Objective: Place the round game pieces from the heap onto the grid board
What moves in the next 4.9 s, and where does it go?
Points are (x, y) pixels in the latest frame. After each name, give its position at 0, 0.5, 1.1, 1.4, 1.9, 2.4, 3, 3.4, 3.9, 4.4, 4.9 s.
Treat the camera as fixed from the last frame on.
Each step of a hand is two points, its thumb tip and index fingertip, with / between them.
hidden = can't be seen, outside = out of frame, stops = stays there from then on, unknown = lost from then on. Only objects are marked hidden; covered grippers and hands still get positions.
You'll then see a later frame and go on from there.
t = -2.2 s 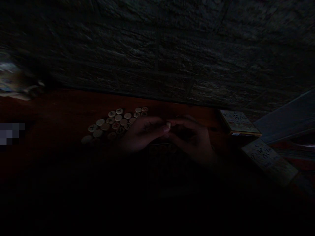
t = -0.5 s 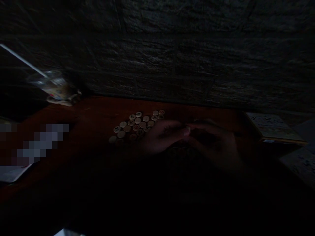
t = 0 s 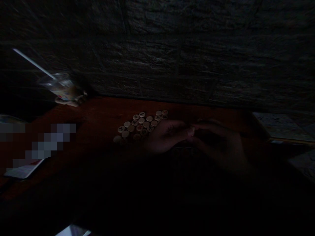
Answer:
left hand: (198, 132)/(193, 137) (198, 132)/(193, 136) (196, 132)/(193, 136) (196, 132)/(194, 134) (196, 133)/(194, 135) (195, 133)/(193, 136) (194, 132)/(194, 132) (194, 133)/(197, 126) (192, 132)/(192, 127) (194, 133)/(196, 128) (197, 139)/(200, 130)
right hand: (190, 139)/(190, 127) (188, 140)/(189, 127) (189, 139)/(189, 127) (189, 140)/(189, 127) (189, 139)/(189, 128) (189, 140)/(189, 128) (191, 137)/(190, 126) (196, 129)/(195, 123) (190, 135)/(192, 122) (190, 132)/(191, 136) (189, 135)/(193, 136)

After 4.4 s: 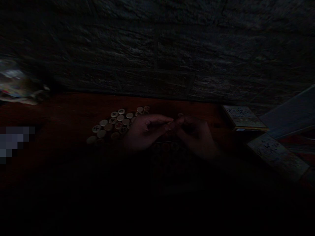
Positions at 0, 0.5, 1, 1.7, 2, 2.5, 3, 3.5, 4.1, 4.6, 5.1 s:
left hand: (173, 127)/(175, 122) (175, 132)/(178, 124) (174, 130)/(179, 121) (172, 125)/(175, 122) (169, 125)/(175, 122) (174, 133)/(176, 123) (170, 125)/(174, 121) (174, 130)/(175, 123) (173, 128)/(175, 122) (172, 127)/(172, 120) (173, 128)/(173, 115)
right hand: (169, 127)/(171, 130) (168, 129)/(172, 130) (168, 129)/(172, 128) (167, 131)/(169, 128) (166, 134)/(171, 129) (169, 126)/(170, 129) (166, 132)/(169, 127) (169, 126)/(169, 130) (168, 127)/(170, 125) (167, 133)/(170, 118) (168, 133)/(165, 123)

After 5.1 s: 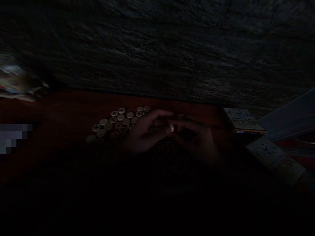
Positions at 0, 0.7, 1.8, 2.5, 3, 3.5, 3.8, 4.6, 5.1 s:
round wooden game piece with red character: (171, 128) (168, 130) (177, 135) hidden hidden (159, 184) stops
left hand: (174, 129)/(174, 116) (174, 128)/(175, 116) (152, 132)/(158, 140) (143, 174)/(145, 180) (143, 178)/(146, 182) (143, 163)/(137, 173) (146, 143)/(131, 159) (151, 129)/(135, 138) (147, 126)/(134, 136)
right hand: (169, 134)/(166, 124) (168, 136)/(166, 128) (176, 145)/(175, 140) (176, 183)/(153, 185) (174, 196)/(155, 197) (191, 161)/(186, 166) (201, 127)/(204, 139) (207, 129)/(216, 140) (190, 102)/(194, 117)

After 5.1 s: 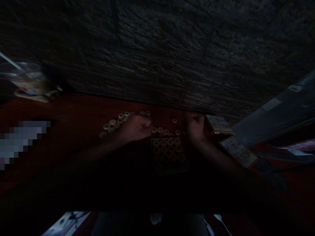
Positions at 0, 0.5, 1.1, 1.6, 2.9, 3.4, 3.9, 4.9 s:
round wooden game piece with black character: (143, 126) (143, 126) (143, 126) (143, 126) (143, 126) (142, 125) (150, 120) (162, 128)
left hand: (150, 126)/(141, 132) (149, 125)/(139, 131) (149, 124)/(138, 130) (146, 121)/(137, 129) (143, 117)/(136, 121) (144, 128)/(147, 125) (152, 123)/(154, 118) (165, 129)/(165, 124)
right hand: (182, 109)/(185, 120) (181, 119)/(189, 130) (181, 118)/(190, 129) (183, 113)/(191, 126) (196, 105)/(196, 119) unknown

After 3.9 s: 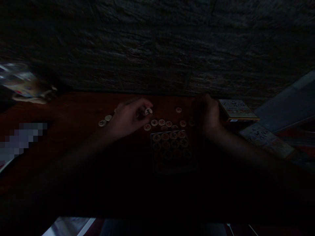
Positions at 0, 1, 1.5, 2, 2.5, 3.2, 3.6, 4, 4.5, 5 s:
round wooden game piece with black character: (148, 111) (161, 119) (157, 113) (158, 114) (158, 116) (154, 110) (156, 110) (164, 115) (172, 127) (188, 113)
left hand: (150, 115)/(152, 108) (165, 121)/(164, 114) (162, 114)/(161, 111) (163, 117)/(162, 110) (162, 114)/(161, 111) (159, 111)/(159, 105) (161, 112)/(157, 107) (165, 119)/(167, 109) (171, 133)/(176, 122) (157, 114)/(160, 113)

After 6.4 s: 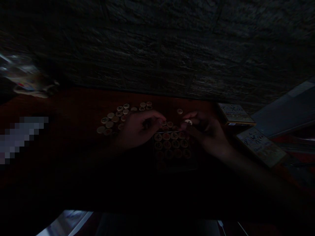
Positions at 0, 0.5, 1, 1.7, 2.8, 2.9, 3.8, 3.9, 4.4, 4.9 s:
round wooden game piece with black character: (188, 123) (189, 122) (192, 115) (179, 130) (176, 134) (176, 135) (175, 138) (175, 137) (178, 135) (175, 134)
left hand: (161, 120)/(166, 122) (162, 121)/(166, 123) (169, 176)/(196, 138) (170, 136)/(173, 121) (177, 142)/(181, 135) (176, 144)/(181, 136) (175, 135)/(179, 133) (175, 135)/(179, 134) (176, 141)/(181, 134) (174, 139)/(179, 131)
right hand: (179, 126)/(183, 121) (186, 117)/(184, 122) (191, 111)/(188, 113) (179, 130)/(177, 125) (176, 138)/(177, 132) (175, 139)/(176, 132) (176, 143)/(177, 134) (177, 140)/(176, 133) (176, 140)/(178, 135) (178, 133)/(174, 135)

